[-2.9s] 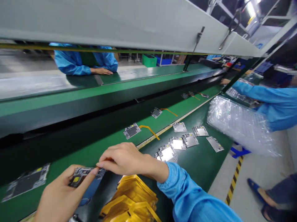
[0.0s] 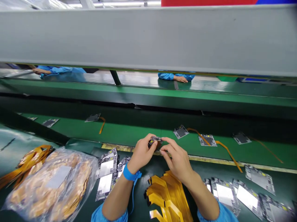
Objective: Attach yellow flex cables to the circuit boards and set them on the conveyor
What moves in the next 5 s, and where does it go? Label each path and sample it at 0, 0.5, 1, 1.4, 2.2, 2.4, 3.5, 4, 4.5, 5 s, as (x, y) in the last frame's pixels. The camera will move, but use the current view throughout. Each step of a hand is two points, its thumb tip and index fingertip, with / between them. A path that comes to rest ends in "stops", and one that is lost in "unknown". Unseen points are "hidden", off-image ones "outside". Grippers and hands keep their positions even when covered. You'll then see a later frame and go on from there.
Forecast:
circuit board: (156, 140) (155, 138) (160, 147) (160, 148) (159, 150) (158, 150) (158, 150) (157, 147) (172, 136) (182, 133)
yellow flex cable: hidden hidden (188, 186) (188, 187) (187, 185) (187, 185) (186, 184) (185, 184) (188, 140) (198, 143)
left hand: (156, 141)/(157, 141) (153, 138)/(154, 139) (159, 147)/(159, 148) (160, 148)/(160, 150) (160, 149)/(158, 152) (160, 150)/(157, 152) (161, 149)/(155, 152) (160, 148)/(152, 151) (135, 139)/(135, 136) (138, 162)/(138, 153)
right hand: (164, 150)/(161, 152) (157, 158)/(155, 160) (170, 146)/(167, 149) (169, 146)/(166, 150) (168, 147)/(166, 152) (167, 148)/(165, 152) (167, 149)/(165, 154) (166, 150)/(163, 148) (181, 138)/(182, 134) (158, 180)/(158, 177)

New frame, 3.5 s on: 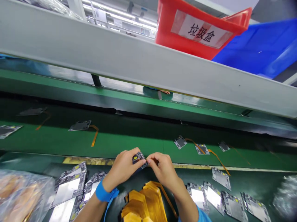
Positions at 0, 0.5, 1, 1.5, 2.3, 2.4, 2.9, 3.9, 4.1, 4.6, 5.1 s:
circuit board: (140, 160) (135, 158) (152, 146) (183, 145) stops
circuit board: hidden hidden (102, 187) (101, 187) (114, 164) (123, 158) (141, 152) (140, 159) (142, 161) (142, 163) (143, 163)
yellow flex cable: (166, 196) (162, 195) (167, 149) (197, 153) stops
yellow flex cable: hidden hidden hidden (139, 195) (148, 167) (171, 200) (179, 211) (170, 197) stops
left hand: (143, 160)/(137, 164) (142, 158)/(134, 163) (115, 149)/(115, 146) (114, 178)/(116, 166) (117, 165)/(115, 165) (124, 156)/(123, 158) (140, 151)/(141, 151) (143, 157)/(141, 157) (144, 159)/(142, 159) (145, 161)/(144, 161) (146, 161)/(144, 163)
right hand: (150, 159)/(147, 165) (148, 161)/(145, 158) (164, 147)/(164, 143) (137, 196)/(137, 192) (141, 168)/(141, 171) (147, 164)/(146, 168) (151, 164)/(148, 167) (158, 155)/(155, 160) (156, 156)/(154, 161) (155, 157)/(153, 163) (155, 158)/(153, 165)

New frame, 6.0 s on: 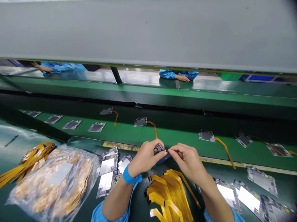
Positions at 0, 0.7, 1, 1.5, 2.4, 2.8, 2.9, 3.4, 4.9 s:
circuit board: (161, 152) (157, 152) (155, 147) (169, 140) (213, 144) stops
circuit board: (141, 122) (141, 122) (141, 122) (141, 122) (147, 130) (152, 138) (156, 139) (156, 151) (150, 135)
circuit board: (97, 127) (97, 127) (97, 127) (97, 127) (97, 127) (97, 127) (97, 127) (97, 127) (127, 130)
yellow flex cable: (188, 186) (182, 185) (178, 182) (188, 144) (233, 147) stops
yellow flex cable: (155, 126) (155, 126) (155, 126) (155, 126) (163, 147) hidden hidden hidden (164, 126)
left hand: (165, 152)/(163, 153) (164, 152)/(158, 155) (161, 147)/(159, 143) (157, 144)/(157, 139) (149, 149)/(152, 142) (151, 148)/(154, 141) (153, 148)/(155, 139) (160, 153)/(160, 141) (122, 136)/(129, 127)
right hand: (170, 150)/(170, 156) (170, 152)/(169, 157) (175, 144)/(174, 147) (174, 140)/(176, 136) (157, 133)/(155, 124) (161, 138)/(160, 128) (160, 139)/(158, 129) (161, 147)/(159, 135) (162, 176)/(160, 173)

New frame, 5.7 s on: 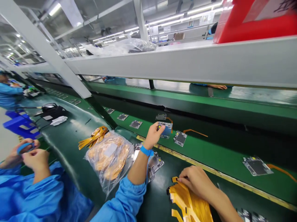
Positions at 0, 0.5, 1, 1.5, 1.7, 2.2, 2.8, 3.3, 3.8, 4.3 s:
circuit board: (165, 129) (182, 144) (186, 145) (186, 144) (186, 144) (183, 144) (189, 153) (188, 153) stops
yellow flex cable: (179, 180) (219, 202) (217, 204) (215, 203) (214, 203) (209, 190) stops
left hand: (164, 126)/(165, 128) (182, 140)/(181, 143) (186, 146)/(187, 148) (185, 144)/(187, 146) (186, 145)/(188, 147) (183, 145)/(184, 148) (189, 155)/(188, 157) (189, 154)/(187, 156) (189, 155)/(188, 157) (192, 158)/(190, 157)
right hand: (181, 178)/(181, 184) (198, 159)/(194, 161) (196, 160)/(192, 161) (197, 161)/(192, 162) (195, 160)/(192, 161) (198, 159)/(195, 161) (200, 155)/(199, 159) (200, 156)/(198, 160) (198, 157)/(198, 162) (199, 159)/(198, 164)

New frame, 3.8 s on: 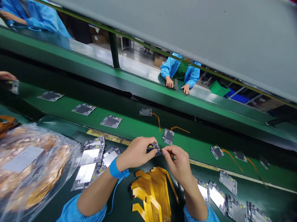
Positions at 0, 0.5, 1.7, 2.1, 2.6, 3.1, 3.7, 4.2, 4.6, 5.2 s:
circuit board: (155, 149) (153, 150) (153, 149) (161, 154) (170, 138) stops
circuit board: (111, 121) (111, 121) (111, 121) (111, 121) (111, 121) (139, 130) (137, 132) (138, 133) (150, 138) (167, 142)
yellow flex cable: (171, 183) (170, 185) (175, 183) (193, 192) (177, 149) (180, 151) stops
yellow flex cable: hidden hidden hidden hidden hidden hidden (144, 177) (143, 173) (162, 168) (183, 193)
right hand: (164, 150)/(163, 155) (164, 152)/(162, 157) (160, 155)/(157, 155) (156, 157)/(156, 154) (173, 141)/(173, 136) (147, 173)/(147, 171) (144, 175)/(143, 181) (144, 174)/(145, 179) (160, 154)/(158, 154) (164, 152)/(160, 154)

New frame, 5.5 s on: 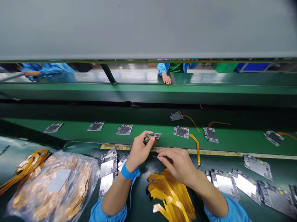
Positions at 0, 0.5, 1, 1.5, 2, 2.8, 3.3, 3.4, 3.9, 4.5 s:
circuit board: (152, 138) (156, 145) (158, 147) (159, 149) (158, 149) (157, 151) (164, 141) (171, 132) (176, 131) (176, 131)
circuit board: (124, 129) (124, 129) (124, 129) (124, 129) (124, 129) (124, 129) (124, 129) (124, 129) (151, 130) (150, 133)
yellow flex cable: (192, 185) (190, 183) (189, 181) (190, 182) (190, 183) (190, 183) (182, 137) (188, 134) (195, 138) (195, 138)
left hand: (154, 137)/(155, 138) (161, 146)/(160, 149) (163, 147)/(162, 151) (163, 148)/(162, 152) (163, 148)/(159, 153) (164, 150)/(153, 155) (153, 139)/(154, 133) (148, 135)/(147, 129) (152, 134)/(153, 126) (152, 133)/(150, 131)
right hand: (161, 156)/(158, 159) (172, 144)/(170, 148) (171, 145)/(169, 149) (171, 146)/(169, 150) (170, 148)/(169, 152) (169, 152)/(166, 152) (176, 138)/(175, 134) (182, 133)/(183, 126) (158, 177)/(159, 172) (150, 182)/(150, 173)

